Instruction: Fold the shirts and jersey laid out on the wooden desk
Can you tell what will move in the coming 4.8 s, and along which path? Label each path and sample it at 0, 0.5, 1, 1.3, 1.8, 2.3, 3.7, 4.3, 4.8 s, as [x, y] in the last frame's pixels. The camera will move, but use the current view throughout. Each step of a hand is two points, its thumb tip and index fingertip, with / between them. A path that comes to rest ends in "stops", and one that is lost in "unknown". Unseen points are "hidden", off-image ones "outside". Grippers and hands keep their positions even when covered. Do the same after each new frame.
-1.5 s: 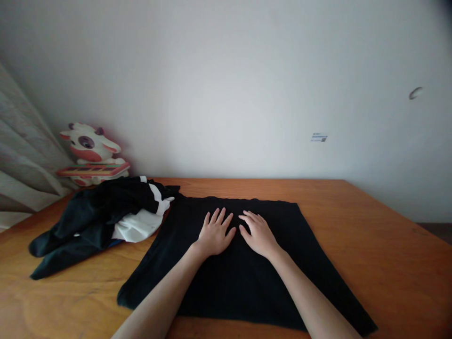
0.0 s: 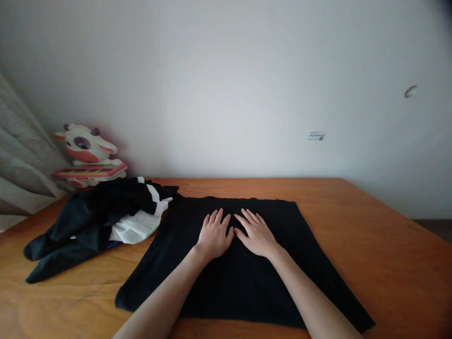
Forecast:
plain black folded shirt: [236, 251] [242, 253] [249, 248] [249, 248] [260, 261] [298, 253] [384, 253] [400, 238] [343, 217]
left hand: [232, 228]/[230, 215] [235, 239]/[234, 226] [248, 253]/[234, 231] [249, 255]/[234, 231] [250, 287]/[224, 240] [244, 294]/[217, 230] [223, 227]/[223, 217] [223, 227]/[222, 216] [222, 234]/[227, 230]
right hand: [235, 229]/[235, 215] [235, 228]/[238, 214] [248, 230]/[255, 215] [245, 253]/[235, 230] [245, 244]/[241, 223] [250, 239]/[256, 220] [315, 231]/[320, 218] [327, 221]/[328, 209] [331, 227]/[330, 214]

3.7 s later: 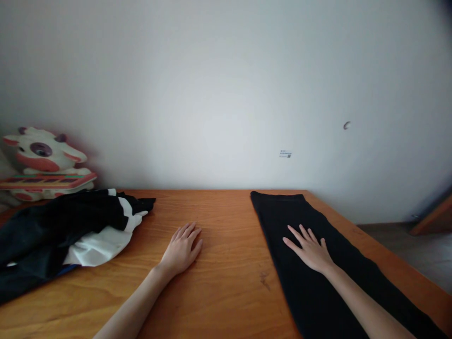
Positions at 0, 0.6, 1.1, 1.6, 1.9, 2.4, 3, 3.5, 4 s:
plain black folded shirt: [328, 254] [348, 230] [254, 234] stops
black shirt with white trim and red logo: [58, 223] [58, 223] [58, 223] [58, 223] [58, 223] [58, 223] [58, 223] [61, 229] [88, 235]
left hand: [200, 241]/[200, 231] [200, 241]/[200, 230] [198, 248]/[203, 244] [196, 254]/[201, 249] [190, 251]/[186, 253] [186, 260]/[181, 269] [148, 234]/[134, 250] [51, 237]/[71, 258] [186, 251]/[172, 265]
right hand: [284, 239]/[289, 227] [294, 230]/[296, 219] [298, 235]/[297, 223] [273, 233]/[272, 228] [213, 241]/[219, 251] [211, 255]/[224, 260] [209, 262]/[224, 266] [208, 265]/[221, 268] [204, 261]/[215, 265]

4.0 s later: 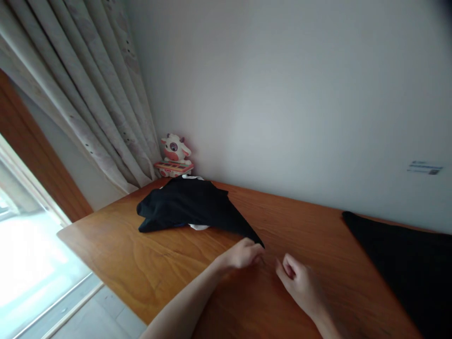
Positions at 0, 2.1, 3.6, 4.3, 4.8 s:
black shirt with white trim and red logo: [194, 204] [303, 249] [257, 232] [294, 250] [282, 267]
left hand: [263, 246]/[250, 253] [249, 230]/[248, 229] [230, 209]/[238, 210] [258, 229]/[255, 220] [270, 248]/[268, 228]

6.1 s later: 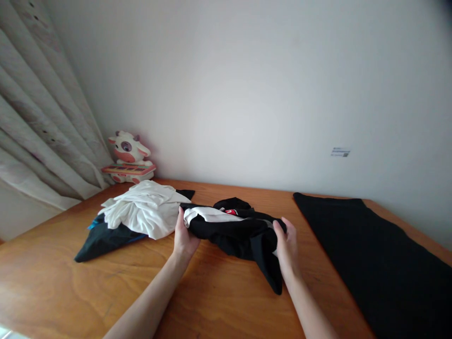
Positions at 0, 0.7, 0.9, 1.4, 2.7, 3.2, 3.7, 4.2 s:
black shirt with white trim and red logo: [237, 234] [238, 224] [246, 227] [249, 229] [243, 251] [241, 253] [244, 238] [234, 242]
left hand: [184, 209]/[195, 203] [186, 210]/[192, 204] [213, 218]/[212, 217] [206, 216]/[214, 214] [223, 233]/[221, 225] [232, 243]/[228, 239] [193, 209]/[190, 208] [225, 239]/[228, 222]
right hand: [275, 224]/[280, 219] [286, 231]/[281, 222] [268, 235]/[264, 223] [249, 249]/[243, 241] [248, 252]/[259, 258] [261, 242]/[270, 247] [292, 229]/[291, 226] [254, 248]/[250, 227]

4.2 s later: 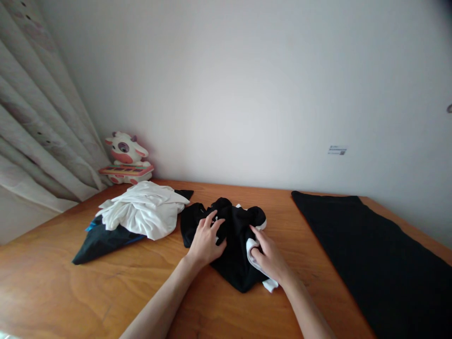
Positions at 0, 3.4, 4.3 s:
black shirt with white trim and red logo: [233, 241] [242, 251] [239, 247]
left hand: [223, 239]/[226, 222] [201, 215]/[203, 215] [183, 209]/[188, 217]
right hand: [253, 247]/[249, 227] [275, 222]/[269, 223] [287, 223]/[292, 221]

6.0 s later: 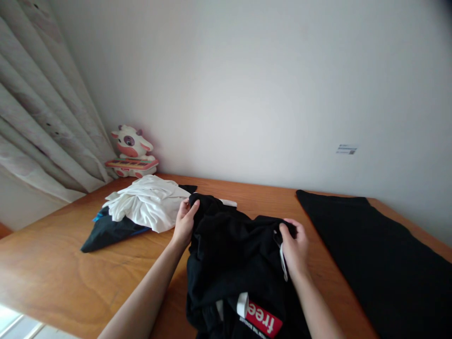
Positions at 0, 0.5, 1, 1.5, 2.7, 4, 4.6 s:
black shirt with white trim and red logo: [239, 271] [241, 264] [242, 277] [243, 279] [249, 276] [250, 283] [244, 267]
left hand: [199, 202]/[194, 201] [208, 230]/[211, 225] [228, 252]/[225, 260] [228, 245]/[233, 250] [211, 243]/[213, 236] [199, 250]/[198, 245] [227, 247]/[225, 229]
right hand: [281, 223]/[283, 221] [265, 228]/[264, 233] [257, 240]/[248, 218] [255, 242]/[249, 240] [305, 221]/[303, 221] [317, 229]/[309, 237] [298, 218]/[291, 218]

